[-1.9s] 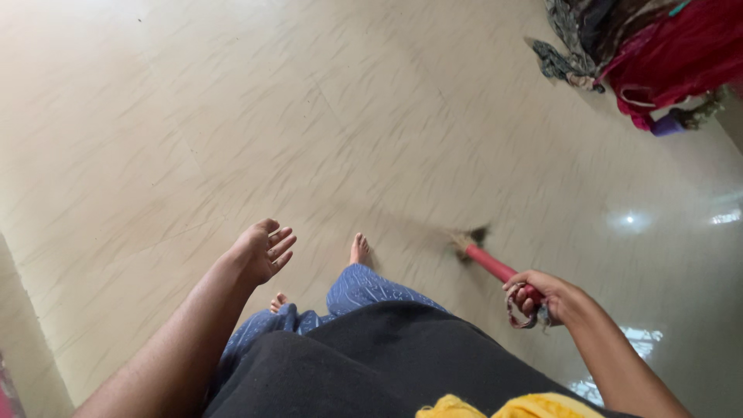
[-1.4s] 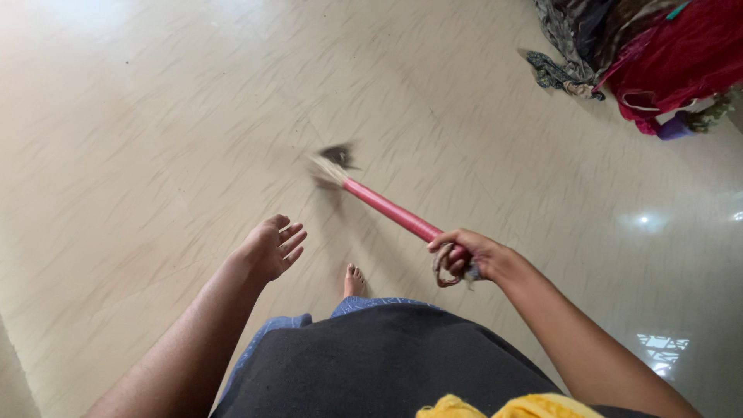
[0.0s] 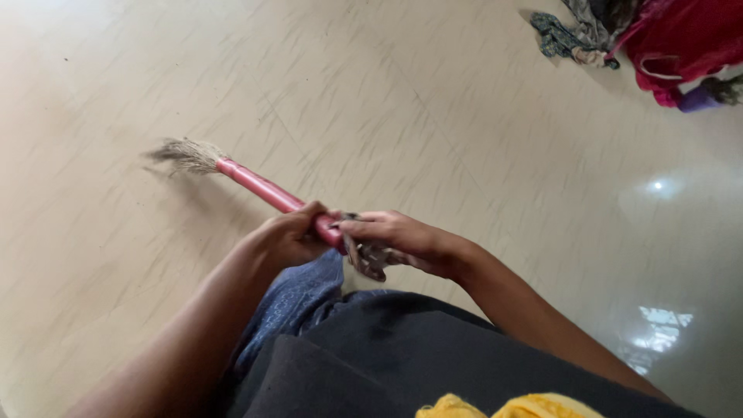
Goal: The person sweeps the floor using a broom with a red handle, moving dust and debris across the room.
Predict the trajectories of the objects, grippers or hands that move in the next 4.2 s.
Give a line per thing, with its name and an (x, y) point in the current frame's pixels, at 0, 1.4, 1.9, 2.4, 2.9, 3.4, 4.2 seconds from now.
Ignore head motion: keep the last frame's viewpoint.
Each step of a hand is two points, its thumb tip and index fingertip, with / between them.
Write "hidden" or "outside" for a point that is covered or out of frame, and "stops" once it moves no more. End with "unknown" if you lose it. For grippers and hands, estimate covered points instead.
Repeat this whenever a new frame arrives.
grass broom with red handle: (246, 178) (315, 61) (464, 105) (429, 69) outside (566, 126) outside
left hand: (329, 209)/(331, 220) (367, 105)/(377, 128) (432, 109)/(426, 130) (428, 49)/(429, 68) (438, 8)/(434, 34) (475, 3)/(471, 25) outside
right hand: (348, 224)/(350, 247) (337, 115)/(340, 125) (477, 136)/(475, 148) (443, 103)/(445, 110) (526, 50)/(526, 55) (582, 128)/(585, 135) outside

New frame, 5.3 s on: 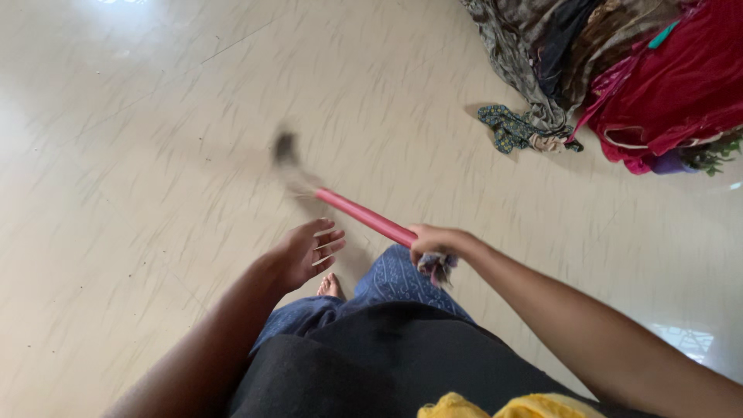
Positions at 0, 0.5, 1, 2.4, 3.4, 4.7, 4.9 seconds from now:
grass broom with red handle: (337, 202) (413, 163) (502, 152) (495, 37) outside outside outside
left hand: (325, 223)/(332, 227) (327, 196)/(338, 200) (353, 125)/(360, 133) (506, 55)/(504, 66) (430, 0)/(430, 15) outside outside
right hand: (410, 262)/(400, 243) (491, 242)/(495, 240) (515, 174)/(519, 181) (467, 55)/(458, 59) (505, 32)/(506, 40) outside outside

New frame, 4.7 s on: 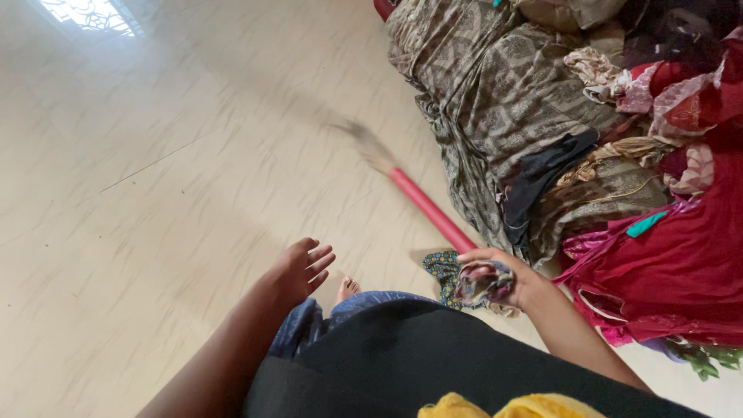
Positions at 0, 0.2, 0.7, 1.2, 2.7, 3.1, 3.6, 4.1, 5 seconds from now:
grass broom with red handle: (412, 192) (478, 231) (356, 168) (254, 164) (331, 12) (437, 2) outside outside outside
left hand: (311, 245)/(317, 245) (312, 245)/(322, 246) (351, 202)/(350, 210) (307, 134)/(323, 161) (371, 29)/(377, 41) outside (299, 24)/(305, 26) outside outside
right hand: (462, 255)/(463, 253) (483, 251)/(487, 256) (390, 210)/(394, 211) outside/(406, 32) outside (472, 8)/(468, 16) (373, 8)/(375, 12) outside outside

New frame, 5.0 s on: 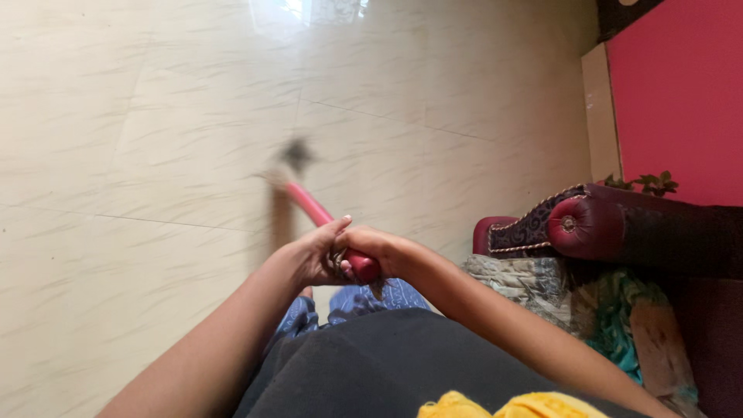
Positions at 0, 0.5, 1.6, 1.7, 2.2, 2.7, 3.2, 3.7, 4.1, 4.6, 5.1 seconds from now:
grass broom with red handle: (304, 201) (383, 157) (411, 30) (430, 13) (457, 31) outside outside outside outside outside outside
left hand: (352, 219)/(363, 246) (417, 192)/(422, 214) (442, 81)/(444, 100) (449, 65)/(444, 79) (451, 56)/(449, 68) (411, 14)/(416, 33) outside outside outside outside outside
right hand: (335, 247)/(334, 257) (407, 196)/(407, 203) (459, 80)/(440, 77) (464, 64)/(449, 59) (451, 34)/(446, 40) outside/(402, 1) outside outside outside outside outside

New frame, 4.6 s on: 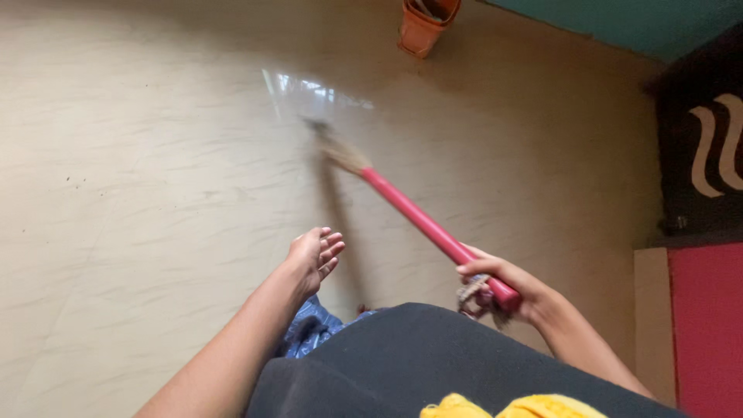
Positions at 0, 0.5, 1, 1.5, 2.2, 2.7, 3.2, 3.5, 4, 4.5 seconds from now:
grass broom with red handle: (391, 194) (430, 211) (227, 156) (368, 111) (315, 68) (275, 6) (372, 13) (259, 15) outside (250, 11)
left hand: (319, 232)/(328, 230) (286, 198)/(292, 199) (271, 193)/(272, 202) (284, 177)/(291, 181) (294, 102)/(302, 107) (278, 96)/(286, 104) (241, 68)/(249, 75) (210, 63)/(218, 69) (139, 63)/(146, 67) (134, 56)/(141, 59)
right hand: (462, 276)/(457, 250) (437, 214)/(438, 219) (289, 196)/(286, 181) (404, 143)/(409, 144) (343, 92)/(333, 88) (378, 32)/(362, 35) (396, 21)/(403, 26) (296, 37)/(294, 43) outside (289, 7)/(296, 18)

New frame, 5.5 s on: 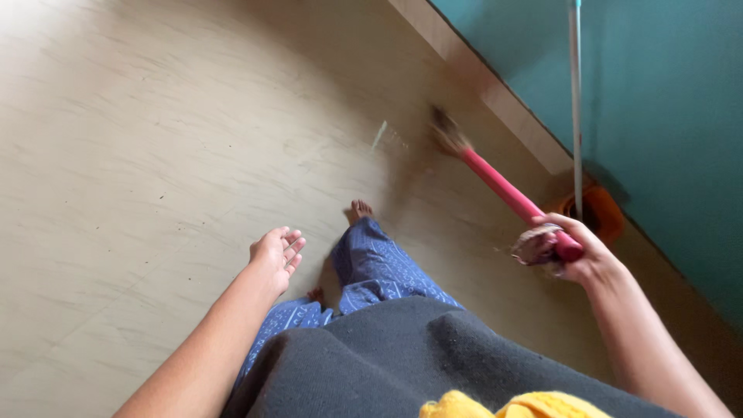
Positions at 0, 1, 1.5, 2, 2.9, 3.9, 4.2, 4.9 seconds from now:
grass broom with red handle: (488, 174) (360, 55) (490, 58) (438, 6) outside outside outside outside
left hand: (285, 232)/(291, 231) (336, 141)/(338, 143) (335, 94)/(339, 98) (289, 24)/(293, 31) (286, 6)/(291, 14) outside outside outside
right hand: (540, 218)/(544, 226) (444, 94)/(427, 74) (531, 114)/(530, 115) (456, 21)/(462, 25) outside outside outside outside

